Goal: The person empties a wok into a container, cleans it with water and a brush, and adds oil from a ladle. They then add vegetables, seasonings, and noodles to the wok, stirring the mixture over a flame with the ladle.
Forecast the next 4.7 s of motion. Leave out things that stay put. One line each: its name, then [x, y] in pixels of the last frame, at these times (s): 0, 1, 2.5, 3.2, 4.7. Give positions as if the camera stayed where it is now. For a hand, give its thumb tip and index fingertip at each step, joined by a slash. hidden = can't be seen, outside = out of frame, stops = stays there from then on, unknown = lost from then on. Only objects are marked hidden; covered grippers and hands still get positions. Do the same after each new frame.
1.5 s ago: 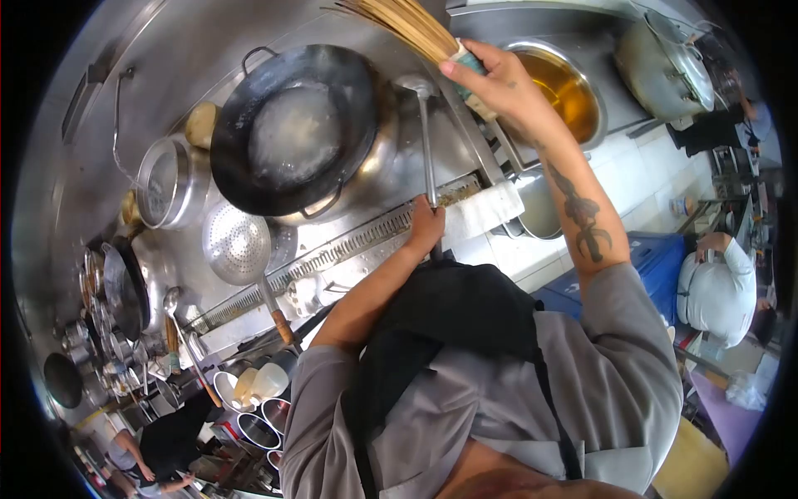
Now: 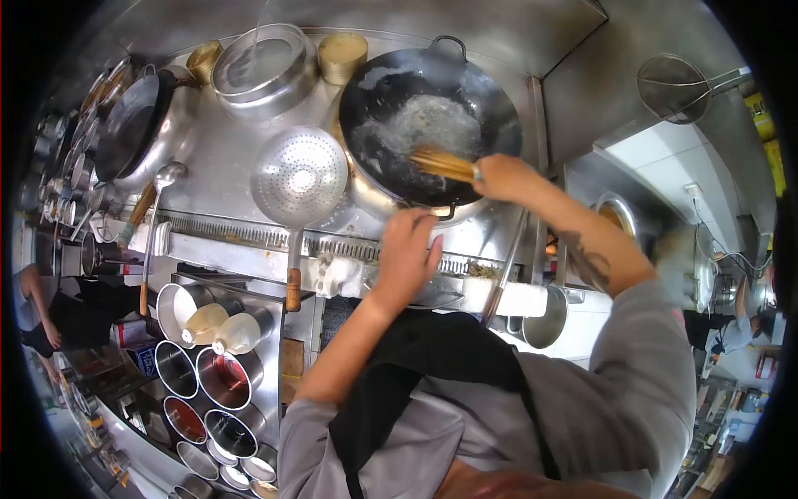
black wok: [430, 127] [430, 127] [430, 127] [429, 130] [460, 123]
bamboo wok brush: [459, 168] [401, 119] [480, 183] [503, 270] [513, 112]
small white cloth: [339, 274] [323, 292] [417, 243] [407, 215] [453, 187]
left hand: [437, 236]/[435, 221] [325, 304]/[317, 274] [389, 210]/[422, 220] [421, 208]/[424, 207] [472, 195]/[459, 173]
right hand: [474, 182]/[482, 175] [417, 139]/[427, 137] [502, 201]/[507, 194] [513, 281]/[500, 290] [512, 121]/[499, 129]

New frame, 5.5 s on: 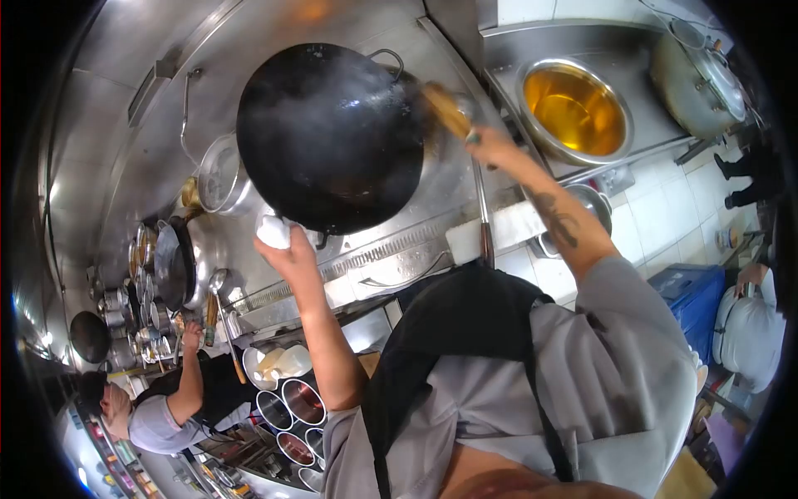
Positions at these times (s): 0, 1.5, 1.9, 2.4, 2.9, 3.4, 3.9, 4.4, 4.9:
bamboo wok brush: [454, 119] [312, 72] [297, 137] [309, 154] [310, 182] [324, 167] [357, 152] [346, 177] [455, 163]
small white cloth: [274, 232] [358, 207] [356, 208] [357, 208] [353, 213] [352, 212] [355, 210] [355, 209] [335, 280]
left hand: [291, 221]/[268, 216] [351, 198]/[356, 198] [349, 198]/[352, 196] [348, 197]/[353, 196] [341, 198]/[348, 198] [343, 200]/[350, 201] [347, 202]/[353, 203] [345, 200]/[353, 199] [336, 288]/[322, 274]
right hand: [466, 145]/[468, 140] [303, 69]/[306, 79] [309, 149]/[317, 143] [323, 169]/[332, 160] [325, 191]/[333, 181] [339, 172]/[344, 161] [376, 158]/[377, 145] [359, 178]/[370, 169] [455, 183]/[471, 181]

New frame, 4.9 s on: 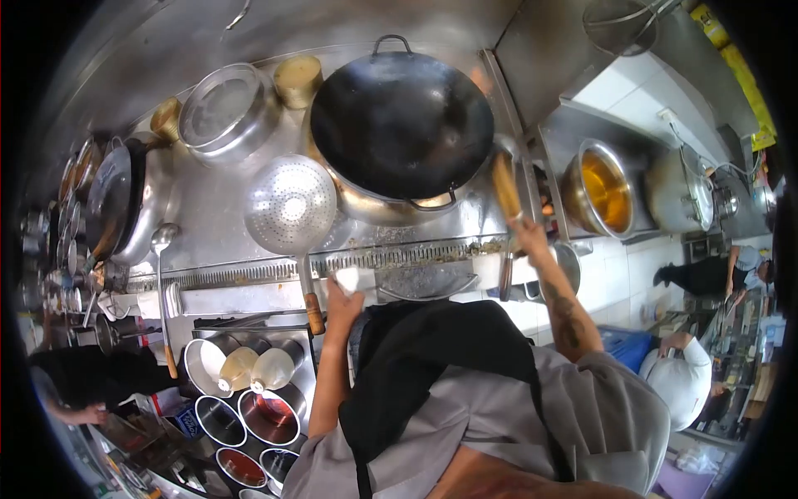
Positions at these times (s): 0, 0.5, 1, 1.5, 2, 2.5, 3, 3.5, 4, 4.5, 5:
bamboo wok brush: [509, 200] [491, 233] stops
long steel ladle with wooden grip: [510, 225] [530, 216] [660, 230] [663, 257] [651, 238] [520, 152] [439, 145] [450, 186] [464, 247] stops
left hand: [361, 290]/[339, 270] [368, 298]/[342, 273] [455, 301]/[433, 274] [500, 316]/[487, 294] [470, 327]/[459, 303] [429, 384]/[408, 366] outside outside outside outside outside
right hand: [511, 218]/[514, 220] [509, 238]/[516, 233] [624, 260]/[623, 250] [642, 280]/[635, 270] [644, 259]/[633, 247] [542, 194]/[536, 174] [468, 167]/[461, 155] [468, 208]/[460, 186] [464, 306]/[456, 294] [461, 313]/[462, 302] [479, 303]/[482, 283]

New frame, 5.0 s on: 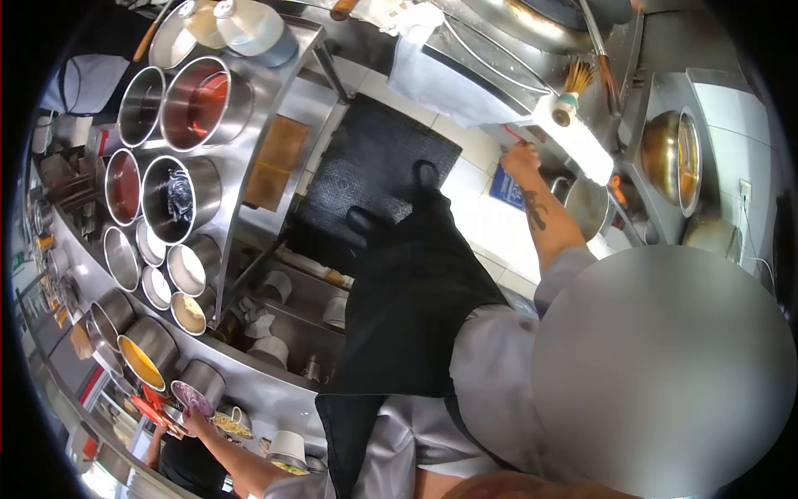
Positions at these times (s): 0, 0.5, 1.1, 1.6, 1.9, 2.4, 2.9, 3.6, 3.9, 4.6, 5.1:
long steel ladle with wooden grip: [598, 44] [598, 44] [598, 44] [598, 44] [604, 14] [618, 24] [680, 64] [610, 10] [590, 12] [583, 7] [603, 1]
small steel bowl: [291, 471] [291, 471] [291, 471] [291, 471] [291, 471] [291, 471] [291, 471] [291, 471] [291, 471] [291, 471] [315, 476]
handful of sliced red onion: hidden hidden [203, 376] [203, 396] [175, 426] [134, 77] outside outside stops
chopped mixed vegetables: [290, 473] [290, 473] [290, 473] [290, 473] [290, 473] [290, 473] [290, 473] [290, 473] [290, 473] [290, 473] [314, 475]
left hand: [193, 400]/[188, 400] [190, 404]/[190, 405] [200, 373]/[188, 371] [194, 403]/[194, 402] [168, 434]/[171, 434] outside unknown
right hand: [509, 158]/[524, 143] [505, 161]/[509, 157] [477, 164]/[480, 143] [525, 91]/[526, 66] [609, 46]/[618, 30] [617, 51]/[616, 50] [676, 109]/[672, 98] [613, 38]/[608, 35] [594, 40]/[591, 34] [559, 32]/[560, 29] [553, 25]/[553, 24]

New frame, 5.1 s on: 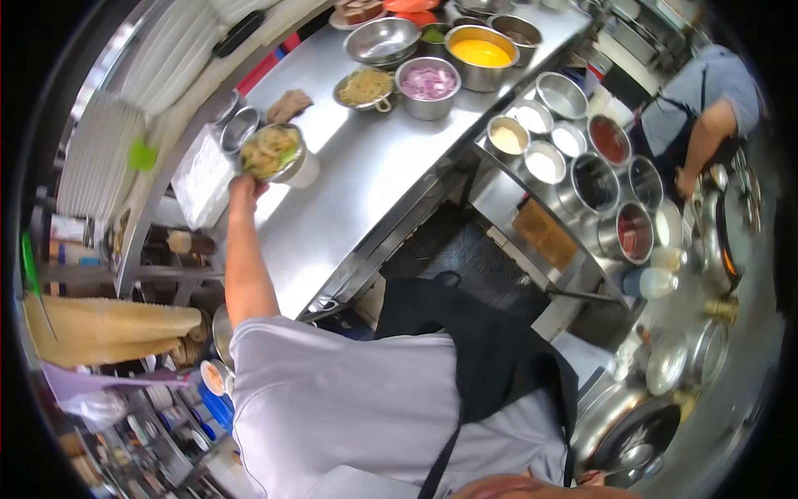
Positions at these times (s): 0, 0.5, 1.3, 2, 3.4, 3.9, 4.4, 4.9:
long steel ladle with wooden grip: [620, 470] [616, 461] [605, 468] [617, 486] [651, 443] [637, 316] [634, 298] [668, 345]
small steel bowl: [271, 153] [398, 75] [696, 388] [665, 462] [698, 394] [404, 174] [350, 184] [350, 184]
chopped mixed vegetables: [268, 151] [392, 69] [695, 378] [643, 457] [628, 453] stops
left hand: [250, 169]/[254, 169] [359, 100]/[366, 94] [697, 370]/[699, 368] [663, 450]/[665, 451] [684, 381]/[686, 378] [394, 199]/[398, 197] [409, 190]/[413, 194] [573, 280]/[571, 280]
right hand: [606, 442]/[605, 443] [612, 462]/[610, 463] [590, 483]/[587, 482] [615, 492]/[616, 489] [607, 472]/[615, 463] [632, 369]/[636, 351] [636, 338]/[636, 337] [671, 400]/[672, 378]

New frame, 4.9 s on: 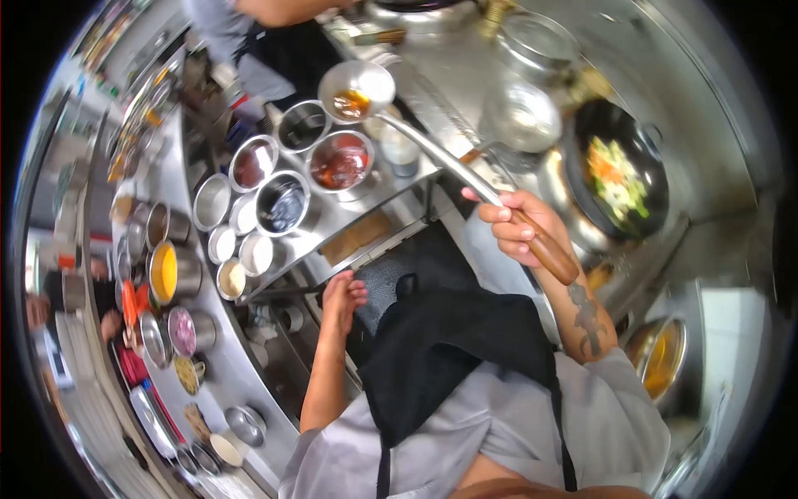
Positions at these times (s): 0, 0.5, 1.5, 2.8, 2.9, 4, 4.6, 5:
long steel ladle with wooden grip: [449, 162] [664, 223] [624, 201] [648, 242] [651, 241] [648, 249] [666, 298] [550, 436]
small white cloth: [502, 196] [505, 197] [578, 204] [567, 201] [551, 219] [583, 196] [572, 186] [568, 179]
chopped mixed vegetables: [616, 180] [616, 180] [609, 164] hidden hidden [621, 173] [619, 169] [622, 178]
left hand: [347, 277]/[352, 273] [512, 203]/[518, 171] [598, 187]/[598, 198] [589, 200]/[590, 206] [576, 218]/[578, 225] [603, 196]/[603, 198] [594, 191]/[594, 192] [594, 183]/[595, 191]
right hand: [506, 198]/[469, 195] [655, 268]/[651, 250] [615, 239]/[613, 238] [648, 295]/[651, 282] [648, 295]/[653, 280] [657, 309]/[657, 294] [622, 355]/[635, 353] [499, 429]/[506, 433]

